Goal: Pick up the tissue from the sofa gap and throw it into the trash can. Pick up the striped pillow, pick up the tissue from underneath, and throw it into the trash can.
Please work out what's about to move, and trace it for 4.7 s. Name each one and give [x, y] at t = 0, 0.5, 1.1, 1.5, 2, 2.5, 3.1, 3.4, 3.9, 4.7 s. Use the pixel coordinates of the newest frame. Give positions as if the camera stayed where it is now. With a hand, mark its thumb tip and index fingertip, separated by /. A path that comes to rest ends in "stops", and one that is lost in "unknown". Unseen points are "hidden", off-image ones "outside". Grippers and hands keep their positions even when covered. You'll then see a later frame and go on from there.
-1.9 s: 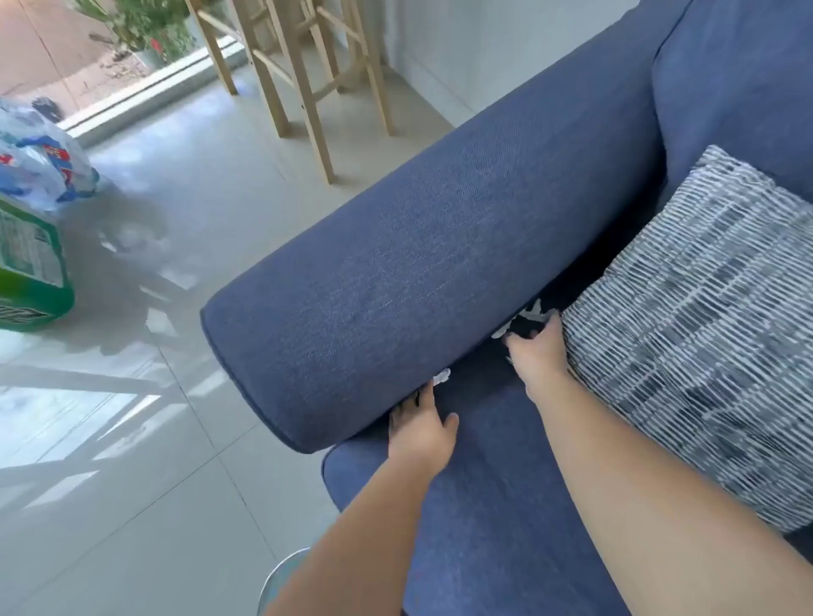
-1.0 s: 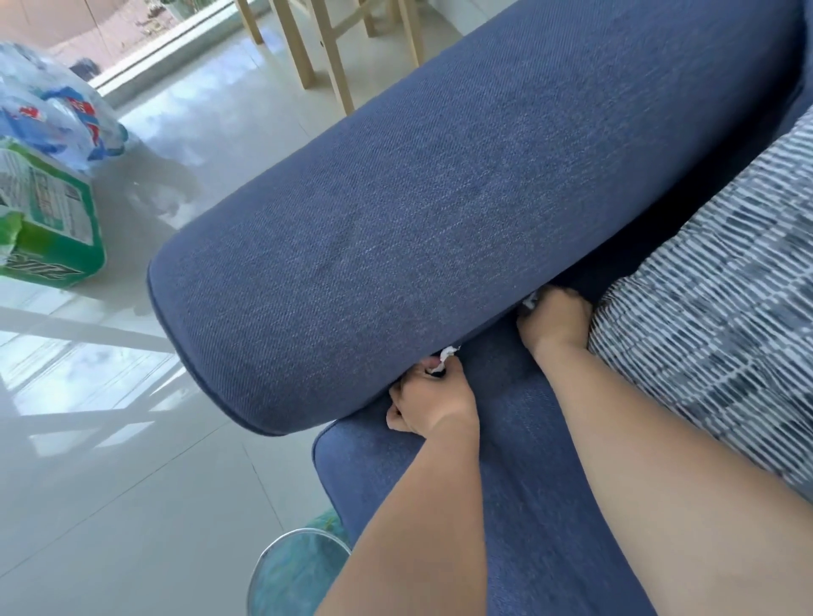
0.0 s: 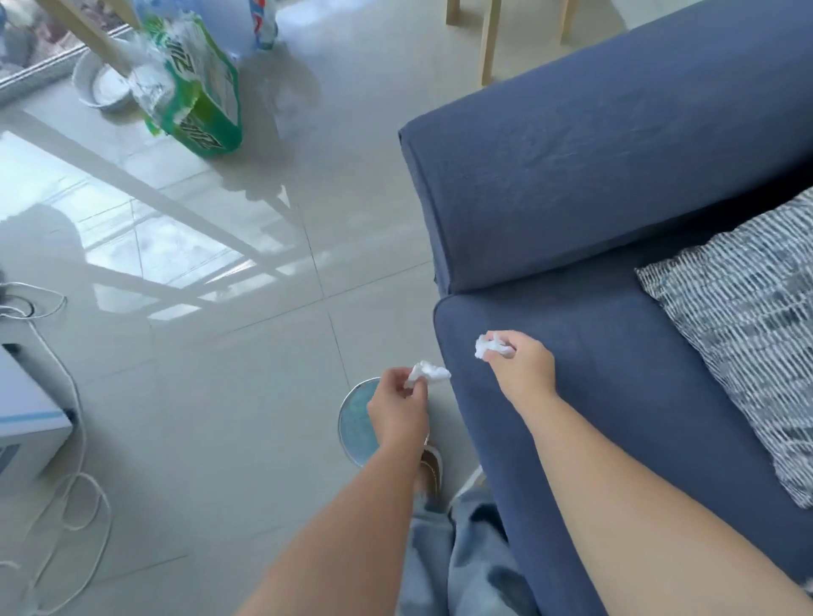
striped pillow: [756, 324] [756, 324] [756, 324] [756, 324] [756, 324] [790, 330] [638, 417] [645, 421] [680, 398] [680, 398]
crumpled white tissue: [427, 373] [354, 423] hidden hidden hidden hidden hidden hidden hidden hidden
crumpled white tissue: [493, 345] [309, 405] hidden hidden hidden hidden hidden hidden hidden hidden
left hand: [418, 378]/[421, 377] [351, 451]/[349, 422] [318, 434]/[327, 402] [430, 379]/[422, 359] [695, 337]/[668, 309] outside/[772, 212] [779, 344]/[731, 305] [768, 338]/[727, 250] outside/[811, 246] outside/[809, 237]
right hand: [494, 352]/[482, 345] [401, 405]/[397, 402] [397, 417]/[393, 391] [552, 403]/[536, 390] outside outside outside/[747, 478] outside outside outside

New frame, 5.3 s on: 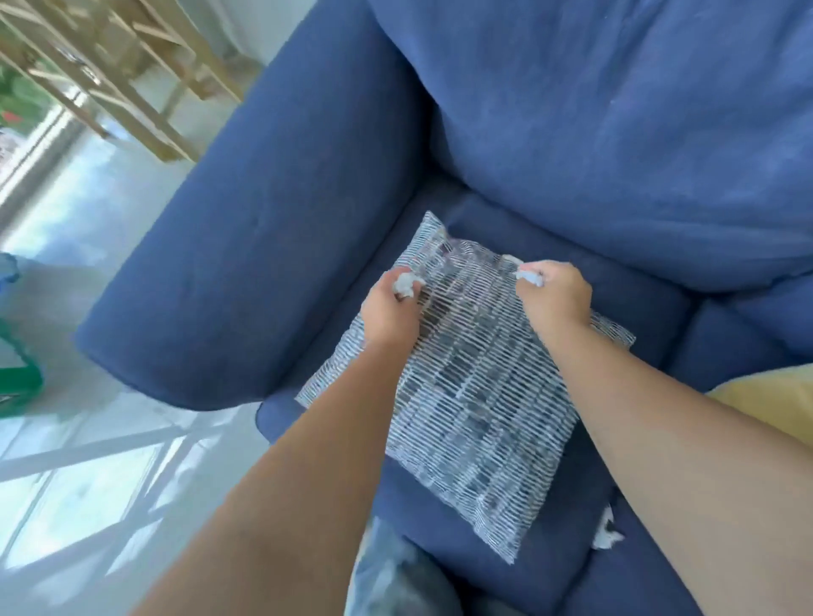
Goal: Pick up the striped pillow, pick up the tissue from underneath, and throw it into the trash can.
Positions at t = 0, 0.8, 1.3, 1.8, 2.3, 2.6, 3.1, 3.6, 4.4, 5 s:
crumpled white tissue: [406, 285] [270, 578] hidden hidden hidden hidden hidden hidden hidden hidden
crumpled white tissue: [530, 277] [321, 481] [262, 587] hidden hidden hidden hidden hidden hidden hidden
crumpled white tissue: [606, 531] [606, 531] [606, 531] [606, 531] [606, 531] [606, 531] [606, 531] hidden hidden [538, 524]
crumpled white tissue: [644, 407] [644, 407] [644, 407] [644, 407] [644, 407] [644, 407] [644, 407] [644, 407] [625, 449] [606, 490]
left hand: [413, 280]/[410, 271] [290, 564]/[280, 562] outside/[232, 602] outside/[232, 606] [363, 578]/[345, 531] [485, 577]/[470, 538] [620, 575]/[614, 523] [598, 542]/[659, 494] [595, 528]/[652, 485] [555, 549]/[552, 541]
right hand: [527, 278]/[520, 268] [315, 480]/[318, 469] [257, 586]/[267, 555] [284, 579]/[283, 547] [438, 553]/[427, 533] [552, 538]/[534, 521] [701, 496]/[681, 467] [649, 450]/[655, 404] [648, 432]/[642, 409] [605, 496]/[591, 489]

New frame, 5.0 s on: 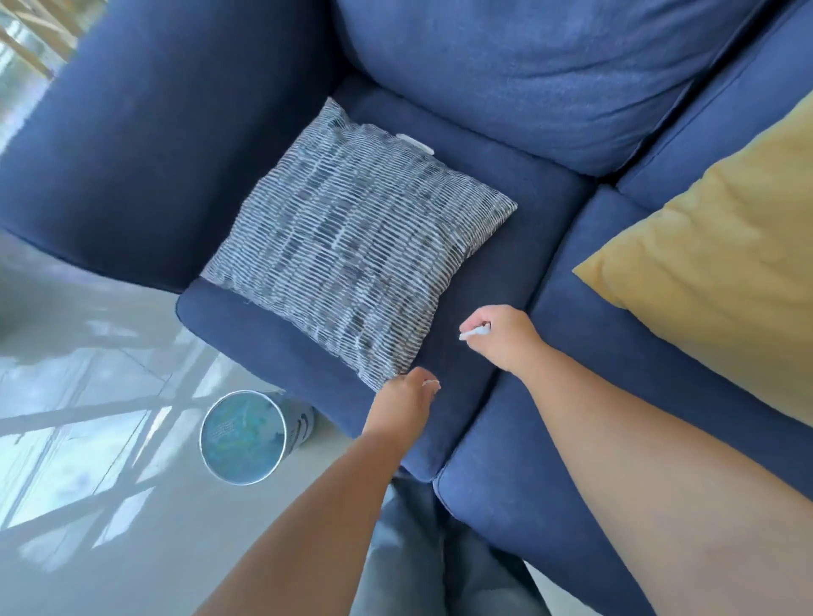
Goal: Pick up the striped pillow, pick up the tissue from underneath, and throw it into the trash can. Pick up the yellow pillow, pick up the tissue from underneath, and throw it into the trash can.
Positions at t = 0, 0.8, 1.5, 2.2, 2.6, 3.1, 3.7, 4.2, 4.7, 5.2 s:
yellow pillow: [724, 273] [724, 273] [724, 273] [724, 273] [724, 273] [724, 273] outside [724, 395] [622, 439] [634, 404]
crumpled white tissue: [431, 382] [186, 463] hidden hidden hidden hidden hidden hidden hidden hidden
crumpled white tissue: [475, 331] [243, 429] [171, 454] hidden hidden hidden hidden hidden hidden hidden
left hand: [428, 384]/[431, 384] [182, 469]/[183, 452] [165, 494]/[157, 474] [254, 410]/[255, 379] [413, 376]/[416, 341] [676, 316]/[670, 269] outside/[793, 164] outside [679, 365]/[621, 328] [808, 305]/[787, 277]
right hand: [473, 336]/[464, 333] [239, 436]/[235, 435] [181, 462]/[182, 428] [319, 365]/[310, 358] [512, 376]/[492, 364] outside outside outside outside outside

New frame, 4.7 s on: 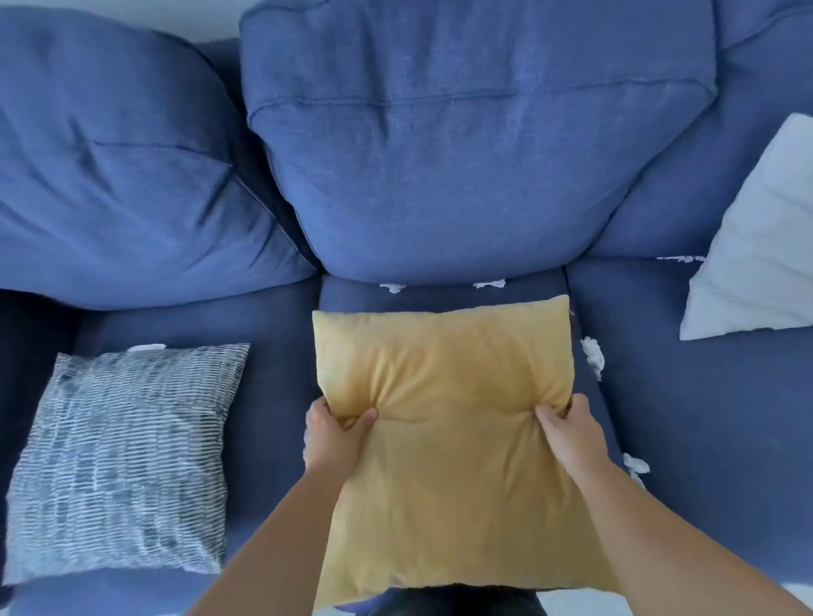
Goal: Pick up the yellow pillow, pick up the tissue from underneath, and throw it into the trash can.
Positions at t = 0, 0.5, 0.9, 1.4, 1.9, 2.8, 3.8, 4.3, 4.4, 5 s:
yellow pillow: [451, 445] [442, 412] stops
crumpled white tissue: [393, 288] [393, 288] [393, 288] [391, 287] [390, 285] outside hidden hidden hidden hidden
crumpled white tissue: [490, 283] [490, 283] [490, 283] [478, 288] [467, 285] [205, 526] outside hidden hidden hidden
left hand: [372, 411]/[338, 403] [428, 316]/[417, 299] [415, 294]/[362, 286] [395, 284]/[358, 279] [378, 295]/[368, 278] outside outside outside outside [172, 597]/[181, 570]
right hand: [542, 407]/[554, 410] [486, 301]/[480, 290] [465, 288]/[497, 279] [473, 282]/[485, 281] [465, 284]/[462, 282] [212, 525]/[203, 510] outside outside outside [233, 537]/[221, 523]

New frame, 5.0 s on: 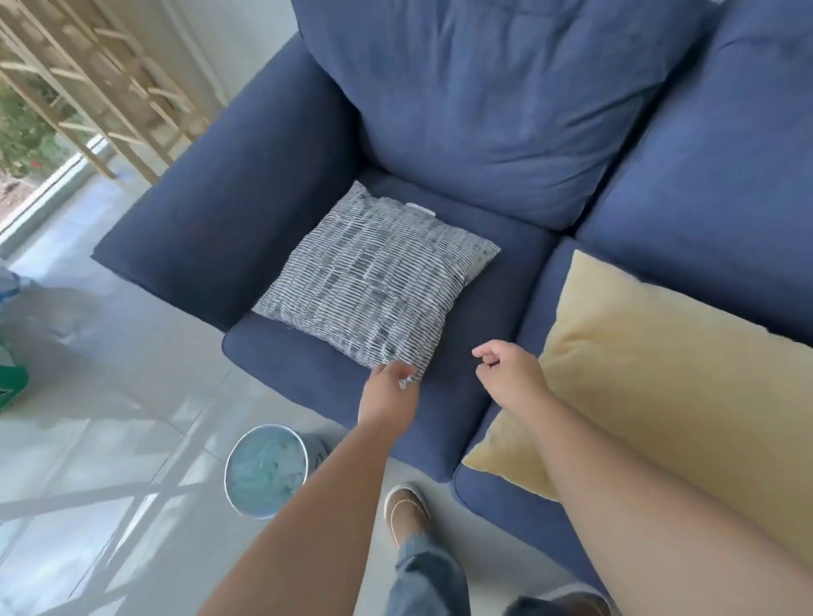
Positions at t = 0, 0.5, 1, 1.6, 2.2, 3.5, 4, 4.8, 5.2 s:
crumpled white tissue: outside outside outside outside outside [625, 421] [287, 506] [175, 556] [208, 511]
crumpled white tissue: hidden hidden outside hidden hidden [742, 402] [350, 446] hidden hidden
left hand: [408, 380]/[414, 369] [733, 419]/[748, 408] outside outside outside [622, 427]/[624, 397] [284, 506]/[272, 483] [177, 559]/[165, 550] [187, 515]/[169, 509]
right hand: [486, 366]/[473, 352] outside outside outside outside [739, 420]/[729, 408] [355, 452]/[344, 441] [233, 510]/[239, 474] [265, 478]/[270, 449]

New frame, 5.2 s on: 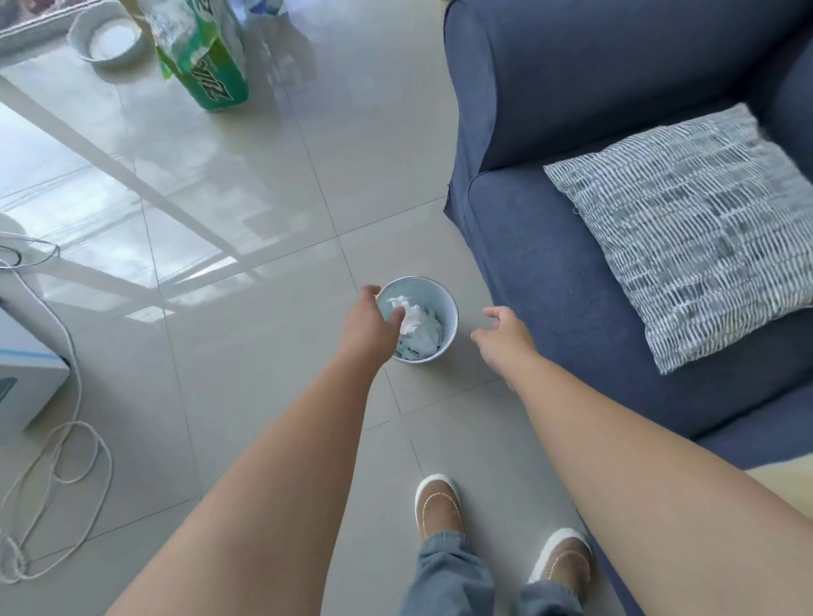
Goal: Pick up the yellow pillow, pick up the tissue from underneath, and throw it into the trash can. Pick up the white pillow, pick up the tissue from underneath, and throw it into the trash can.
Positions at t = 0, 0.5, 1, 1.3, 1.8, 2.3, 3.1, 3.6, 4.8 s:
left hand: [399, 307]/[378, 290] [488, 337]/[472, 312] outside outside outside outside outside outside outside
right hand: [480, 330]/[488, 307] [570, 358]/[574, 335] outside outside unknown

